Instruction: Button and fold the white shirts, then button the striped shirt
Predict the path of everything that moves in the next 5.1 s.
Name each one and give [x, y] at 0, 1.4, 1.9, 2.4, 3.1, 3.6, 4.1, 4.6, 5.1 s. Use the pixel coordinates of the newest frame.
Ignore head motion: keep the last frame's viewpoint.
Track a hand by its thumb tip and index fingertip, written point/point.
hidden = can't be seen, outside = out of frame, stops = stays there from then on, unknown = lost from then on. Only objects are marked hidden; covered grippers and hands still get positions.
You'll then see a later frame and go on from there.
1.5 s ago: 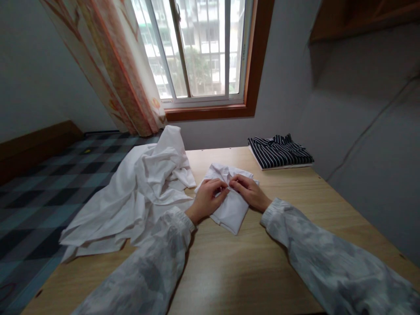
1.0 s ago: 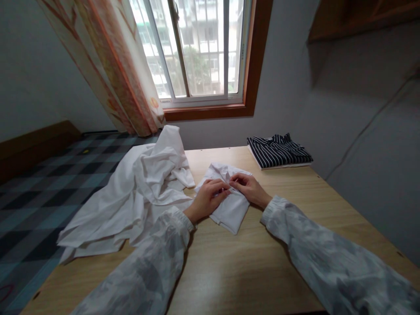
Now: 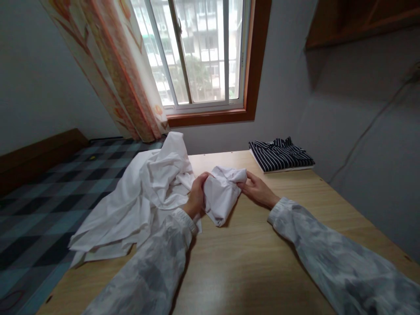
white shirt: [222, 192] [233, 183] [231, 187] [246, 191] [251, 191] [252, 189] [254, 190] [239, 195] [242, 194]
left hand: [209, 176]/[212, 181] [182, 172]/[180, 175] [181, 176]/[178, 178] [186, 184]/[182, 184] [224, 190]/[223, 189] [226, 189]/[227, 190] [227, 189]/[229, 189] [219, 189]/[220, 190] [234, 193]/[233, 193]
right hand: [236, 184]/[234, 177] [281, 156]/[280, 158] [278, 190]/[275, 181] unknown

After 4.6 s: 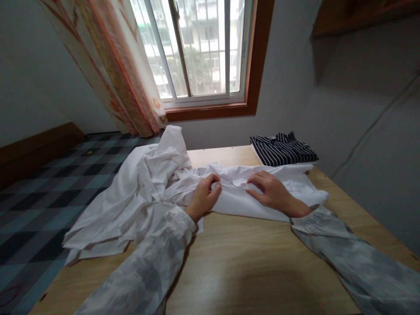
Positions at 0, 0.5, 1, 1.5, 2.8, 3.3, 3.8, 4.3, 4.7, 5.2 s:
white shirt: [240, 191] [242, 190] [244, 186] [244, 185] [243, 188] [243, 181] [242, 181] stops
left hand: [218, 185]/[219, 185] [233, 189]/[232, 189] [246, 192]/[241, 194] [244, 190]/[243, 193] [230, 188]/[227, 191] [246, 196]/[244, 199] [254, 196]/[247, 197] [247, 195]/[246, 200] [249, 195]/[249, 199] [250, 196]/[247, 199]
right hand: [247, 190]/[247, 185] [248, 183]/[247, 185] [245, 187]/[245, 190] [245, 185]/[245, 187] [258, 190]/[258, 190] [253, 194]/[253, 194] [249, 187]/[249, 189] stops

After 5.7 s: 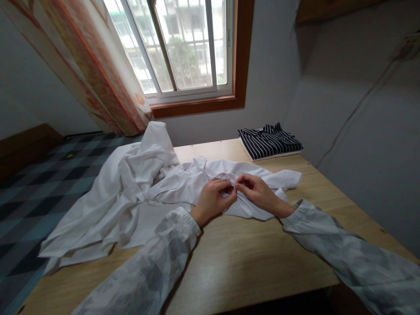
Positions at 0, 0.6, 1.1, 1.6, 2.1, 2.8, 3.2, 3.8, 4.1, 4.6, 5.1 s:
white shirt: [226, 175] [226, 175] [227, 174] [228, 175] [228, 174] [227, 180] [224, 176] [242, 191] [240, 203] [228, 201] [204, 185]
left hand: [236, 190]/[234, 196] [244, 193]/[237, 196] [238, 190]/[239, 191] [238, 188]/[236, 190] [238, 188]/[239, 189] [214, 173]/[211, 182] [244, 210]/[248, 200] [198, 223]/[193, 225] [180, 176]/[173, 176] [180, 166]/[178, 166] [189, 115]/[186, 112]
right hand: [234, 185]/[236, 188] [235, 184]/[236, 186] [235, 187]/[237, 186] [237, 180]/[240, 184] [238, 182]/[240, 185] [267, 153]/[269, 156] [263, 155]/[266, 157] [285, 153]/[286, 155] [264, 158]/[266, 158] [227, 165]/[226, 161] [204, 143]/[196, 127]

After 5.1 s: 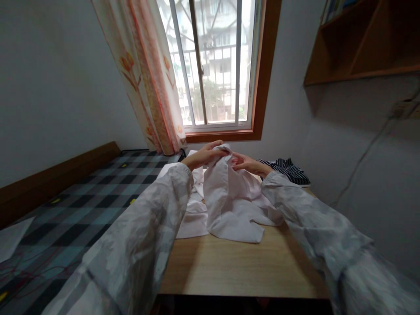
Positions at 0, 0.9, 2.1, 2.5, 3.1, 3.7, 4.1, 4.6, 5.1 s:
white shirt: [231, 198] [212, 190] [196, 213] [181, 188] [179, 186] [185, 182] stops
black striped shirt: [286, 171] [286, 171] [286, 171] [286, 171] [286, 171] [286, 171] [278, 168] [251, 195] [247, 197]
left hand: [227, 155]/[224, 151] [195, 160]/[189, 158] unknown
right hand: [232, 170]/[226, 157] [256, 177]/[259, 174] [200, 157]/[196, 164] [194, 200]/[193, 193] [179, 217]/[177, 199] [275, 186]/[279, 172] [283, 176]/[279, 174] [254, 203]/[249, 199] [261, 197]/[260, 199]

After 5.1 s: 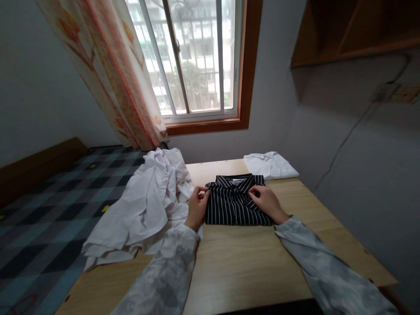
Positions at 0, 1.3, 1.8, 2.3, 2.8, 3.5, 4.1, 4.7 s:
left hand: [210, 191]/[208, 192] [234, 198]/[234, 193] [229, 194]/[229, 195] [228, 193]/[227, 194] [230, 194]/[229, 196] [228, 193]/[228, 196] [229, 194]/[228, 194] [231, 196]/[228, 194]
right hand: [251, 192]/[250, 194] [239, 189]/[236, 190] [234, 194]/[231, 192] [231, 195]/[231, 194] [231, 197]/[231, 196] [231, 197]/[228, 198] [230, 197]/[228, 191] [231, 196]/[232, 195]

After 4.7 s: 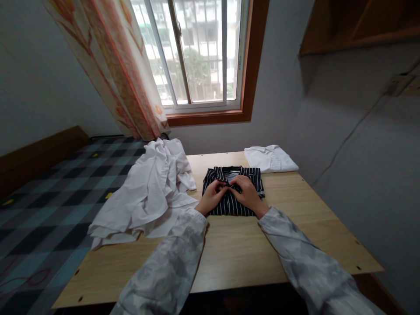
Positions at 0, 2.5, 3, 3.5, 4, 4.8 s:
black striped shirt: [232, 191] [219, 169] [219, 186] [237, 191] [250, 190] [244, 191]
left hand: [229, 187]/[227, 185] [177, 157]/[175, 161] [178, 172]/[173, 175] [190, 187]/[181, 185] [213, 192]/[213, 191] [208, 186]/[208, 189]

